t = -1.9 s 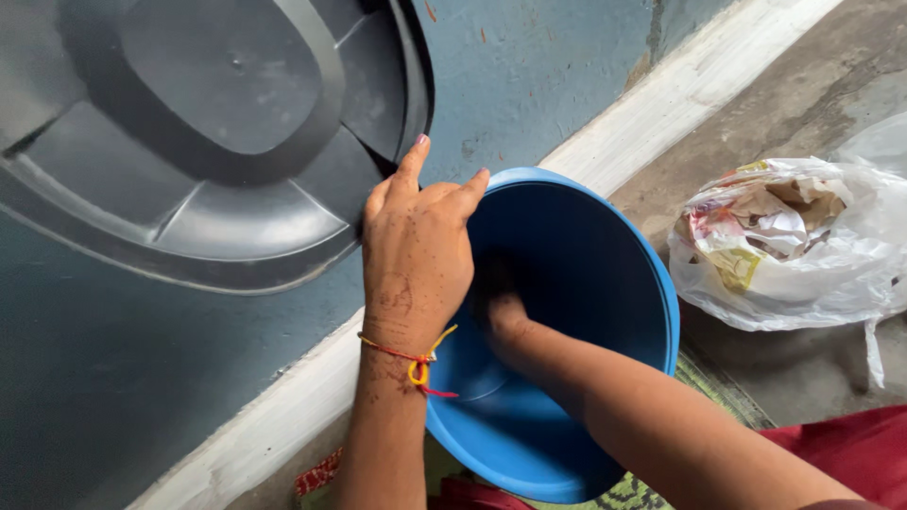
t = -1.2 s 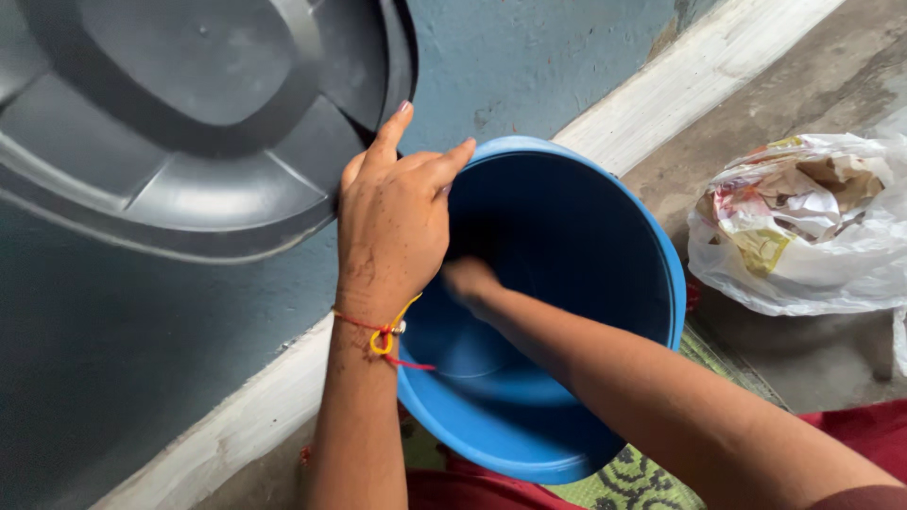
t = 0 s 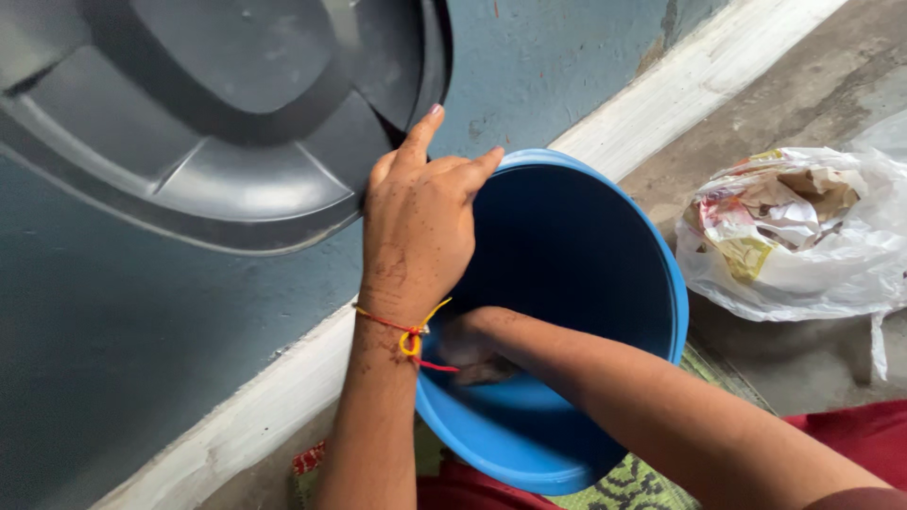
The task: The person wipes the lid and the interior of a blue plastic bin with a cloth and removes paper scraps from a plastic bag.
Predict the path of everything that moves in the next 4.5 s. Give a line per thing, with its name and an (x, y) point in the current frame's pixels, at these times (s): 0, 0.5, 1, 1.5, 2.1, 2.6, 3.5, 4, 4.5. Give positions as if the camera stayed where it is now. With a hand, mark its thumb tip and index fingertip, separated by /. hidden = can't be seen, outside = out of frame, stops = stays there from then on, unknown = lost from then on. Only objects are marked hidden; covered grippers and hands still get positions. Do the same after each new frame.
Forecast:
blue plastic bin with hinged grey lid: (539, 320) (537, 320) (535, 316) (536, 312) (524, 310) (529, 304) (557, 282) (523, 295) (546, 316)
beige and black patterned cloth: (482, 371) (514, 271) (475, 255) (453, 364) (467, 363) (543, 360) (506, 392) (496, 416) (516, 413)
left hand: (463, 179)/(499, 150) (471, 180)/(505, 155) (464, 177)/(496, 152) (456, 178)/(492, 147) (430, 174)/(467, 145) (442, 167)/(475, 139) (482, 134)/(509, 116) (446, 145)/(475, 131) (491, 177)/(509, 165)
right hand: (449, 353)/(448, 353) (471, 316)/(467, 304) (446, 262)/(438, 260) (472, 376)/(455, 366) (480, 384)/(489, 375) (556, 386)/(565, 378) (556, 461)/(516, 408) (556, 464)/(503, 429) (547, 494)/(524, 450)

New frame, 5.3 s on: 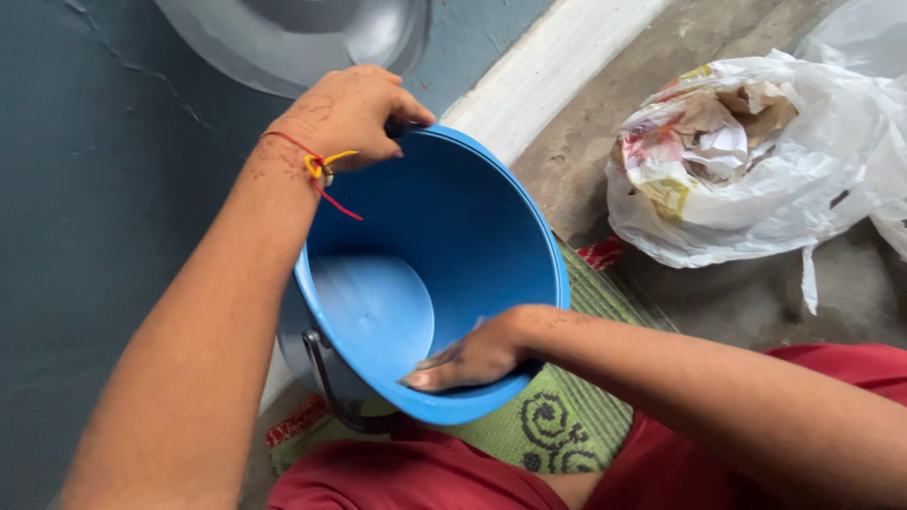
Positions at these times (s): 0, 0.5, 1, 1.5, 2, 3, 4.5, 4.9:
blue plastic bin with hinged grey lid: (422, 276) (434, 271) (443, 259) (445, 262) (453, 268) (445, 257) (456, 305) (457, 287)
beige and black patterned cloth: (442, 357) (431, 368) (466, 238) (464, 312) (468, 270) (475, 192) (457, 180) (523, 207)
left hand: (393, 154)/(427, 119) (400, 146)/(431, 115) (404, 125)/(442, 107) (411, 121)/(442, 113) (430, 127)/(459, 124) (423, 120)/(459, 112) (451, 137)/(468, 81) (443, 145)/(470, 101)
right hand: (419, 380)/(418, 358) (442, 377)/(437, 360) (488, 308)/(489, 262) (452, 335)/(454, 325) (479, 359)/(476, 359) (503, 270)/(500, 221) (482, 167)/(482, 145) (547, 258)/(561, 258)

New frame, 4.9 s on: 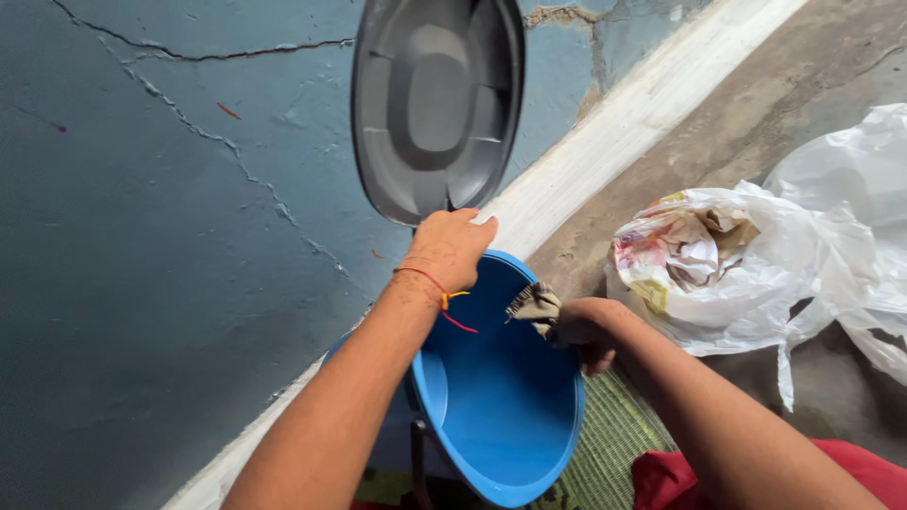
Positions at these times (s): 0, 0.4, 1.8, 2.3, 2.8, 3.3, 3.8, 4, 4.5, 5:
blue plastic bin with hinged grey lid: (475, 380) (435, 376) (464, 371) (463, 376) (459, 345) (426, 365) (408, 375) (386, 364) (502, 315) (441, 368)
beige and black patterned cloth: (536, 307) (501, 283) (492, 262) (489, 255) (521, 232) (549, 212) (510, 247) (471, 293) (445, 414) (497, 314)
left hand: (467, 260)/(490, 226) (378, 269)/(416, 248) (264, 160)/(156, 144) (231, 223)/(231, 204) (312, 307)/(317, 268) (250, 319)/(279, 271) (288, 277)/(294, 282) (242, 269)/(266, 279) (339, 289)/(356, 263) (340, 366)/(313, 332)
right hand: (557, 355)/(571, 355) (521, 320)/(525, 321) (518, 261)/(507, 234) (513, 248)/(504, 232) (532, 233)/(520, 215) (518, 223)/(507, 229) (468, 254)/(469, 271) (413, 297)/(430, 293) (397, 401)/(418, 385) (461, 355)/(478, 349)

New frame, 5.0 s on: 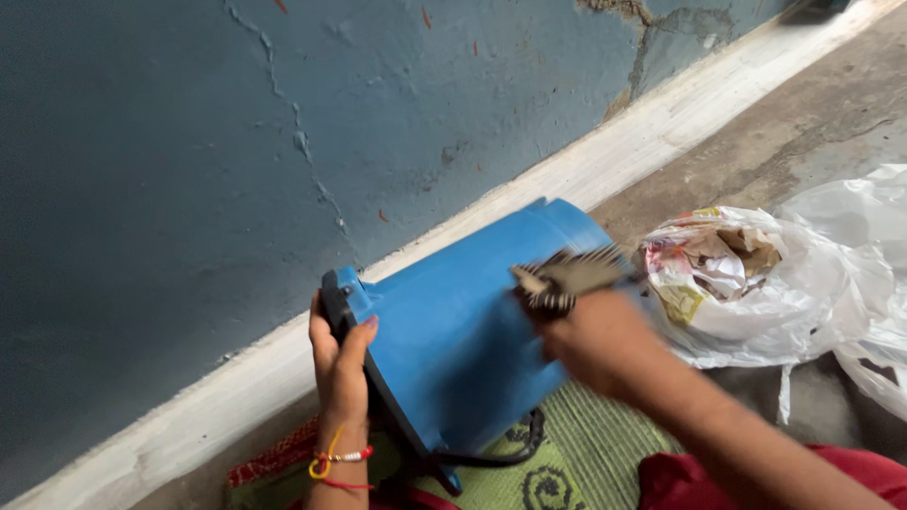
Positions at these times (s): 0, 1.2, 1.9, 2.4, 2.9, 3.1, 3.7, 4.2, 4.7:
blue plastic bin with hinged grey lid: (475, 333) (463, 222) (559, 297) (585, 326) (540, 321) (529, 325) (534, 320) (528, 319) (532, 332)
beige and black patterned cloth: (567, 278) (456, 459) (475, 470) (686, 236) (614, 238) (598, 239) (474, 312) (503, 317) (573, 263)
left hand: (371, 316)/(332, 278) (348, 310)/(327, 282) (447, 332)/(397, 259) (454, 326)/(405, 251) (337, 330)/(334, 331) (341, 321)/(328, 310) (418, 320)/(392, 286) (415, 313)/(387, 279) (413, 324)/(383, 289)
right hand: (524, 314)/(536, 312) (472, 475)/(440, 448) (523, 465)/(503, 457) (697, 247)/(707, 249) (635, 254)/(643, 244) (619, 249)/(619, 227) (468, 396)/(445, 326) (451, 389)/(460, 328) (572, 260)/(577, 245)

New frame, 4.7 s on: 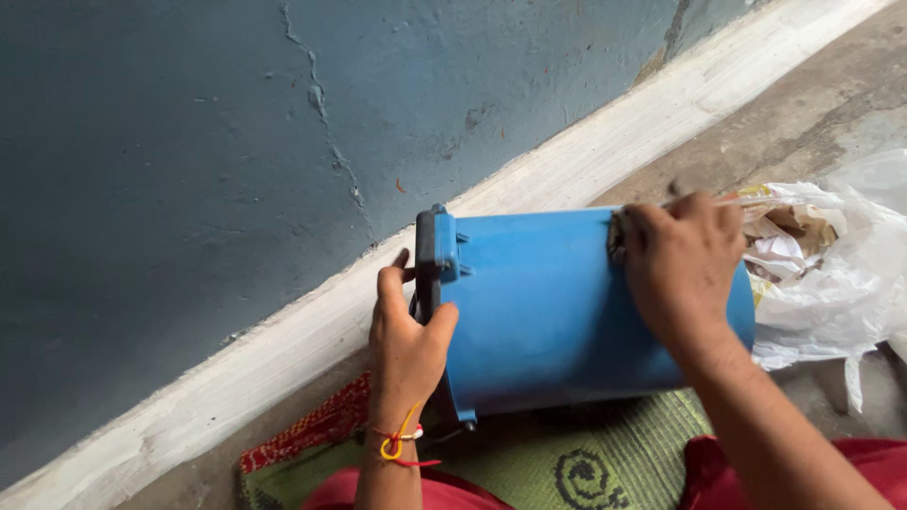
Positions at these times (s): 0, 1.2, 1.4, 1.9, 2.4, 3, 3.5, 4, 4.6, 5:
blue plastic bin with hinged grey lid: (581, 309) (590, 305) (589, 303) (594, 307) (595, 304) (589, 306) (581, 312) (591, 300) (581, 275) (570, 266)
beige and black patterned cloth: (624, 234) (515, 244) (515, 240) (570, 218) (479, 233) (479, 232) (613, 211) (500, 270) (663, 186) (494, 268)
left hand: (447, 300)/(410, 260) (452, 301)/(436, 223) (452, 300)/(432, 224) (459, 311)/(440, 231) (478, 295)/(439, 224) (472, 286)/(437, 226) (475, 280)/(440, 225) (471, 263)/(438, 214) (496, 329)/(416, 277) (470, 361)/(402, 280)
right hand: (624, 230)/(628, 214) (483, 314)/(491, 296) (482, 312)/(490, 296) (550, 244)/(558, 217) (509, 298)/(484, 266) (501, 320)/(471, 262) (571, 260)/(621, 211) (496, 401)/(495, 318) (620, 221)/(652, 174) (477, 402)/(479, 310)

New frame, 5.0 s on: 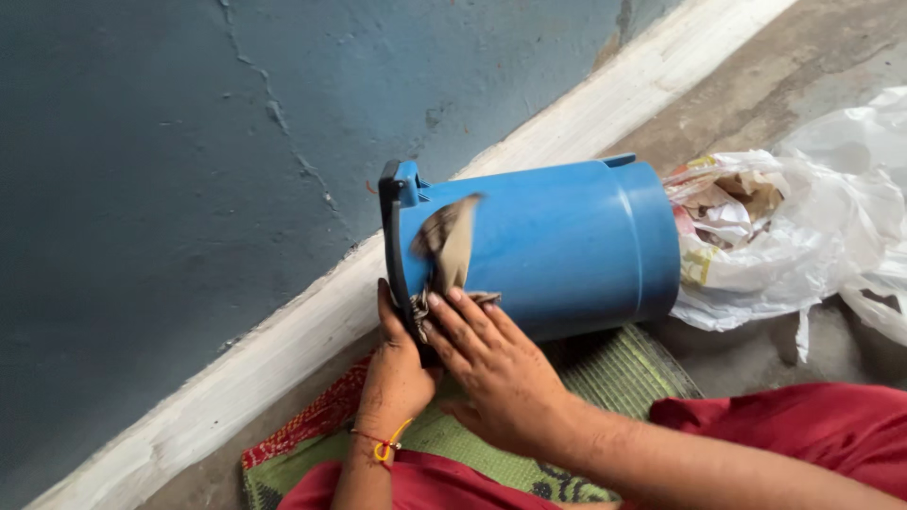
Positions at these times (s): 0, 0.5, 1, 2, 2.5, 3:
beige and black patterned cloth: (449, 262) (574, 169) (593, 171) (520, 197) (601, 201) (554, 228)
left hand: (443, 353)/(373, 281) (442, 322)/(383, 254) (439, 324)/(386, 257) (444, 332)/(385, 270) (448, 339)/(389, 281) (446, 348)/(385, 289)
right hand: (442, 390)/(437, 303) (547, 221)/(568, 162) (576, 194)/(585, 177) (478, 283)/(470, 225) (578, 186)/(599, 144) (544, 215)/(550, 192)

